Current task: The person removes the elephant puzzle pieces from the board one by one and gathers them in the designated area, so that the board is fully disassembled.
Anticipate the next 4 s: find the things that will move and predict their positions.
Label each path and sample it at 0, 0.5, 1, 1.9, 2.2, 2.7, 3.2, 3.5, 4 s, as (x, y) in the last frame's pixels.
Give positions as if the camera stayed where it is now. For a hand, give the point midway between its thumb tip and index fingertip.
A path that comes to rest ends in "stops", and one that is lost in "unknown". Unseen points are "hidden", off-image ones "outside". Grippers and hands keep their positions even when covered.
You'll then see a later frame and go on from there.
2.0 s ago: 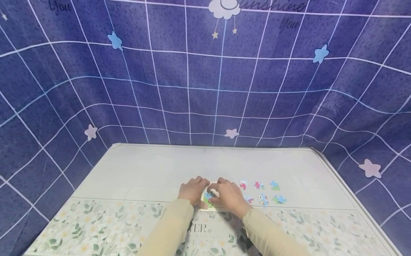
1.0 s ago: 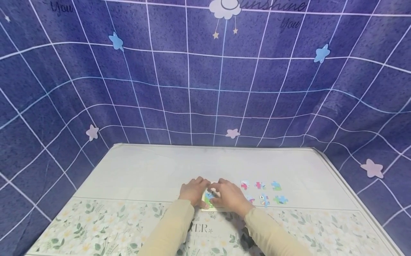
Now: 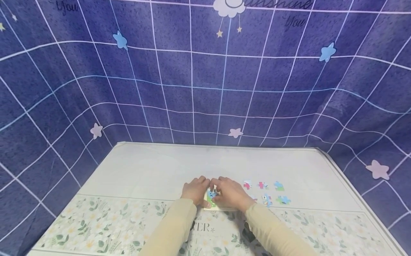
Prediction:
blue puzzle piece: (213, 193) (212, 193) (215, 192) (218, 192) (219, 190) (226, 187) (241, 190) (251, 194) (261, 202)
right hand: (208, 195) (209, 194) (212, 193) (216, 193) (217, 191) (224, 188) (239, 190) (250, 194) (261, 204)

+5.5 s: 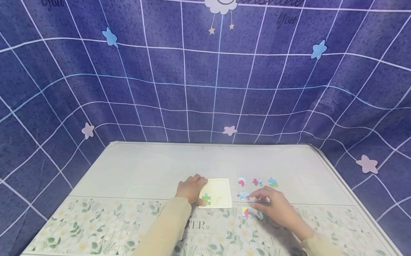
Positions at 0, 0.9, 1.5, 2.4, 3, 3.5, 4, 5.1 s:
green puzzle piece: (206, 199) (206, 199) (206, 198) (208, 197) (211, 195) (212, 196) (214, 194) (254, 194)
right hand: (246, 201) (220, 195) (205, 199) (205, 199) (209, 197) (210, 198) (212, 196) (253, 195)

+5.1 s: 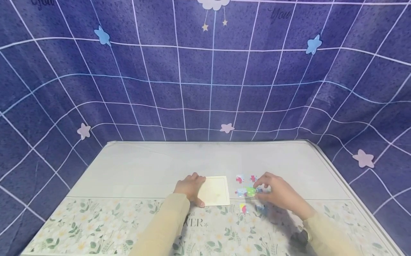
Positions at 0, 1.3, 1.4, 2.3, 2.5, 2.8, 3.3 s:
green puzzle piece: (251, 191) (279, 207) (279, 208) (278, 207) (278, 207) (278, 207) hidden
right hand: (250, 192) (277, 209) (277, 209) (264, 190) (261, 184) (254, 173) unknown

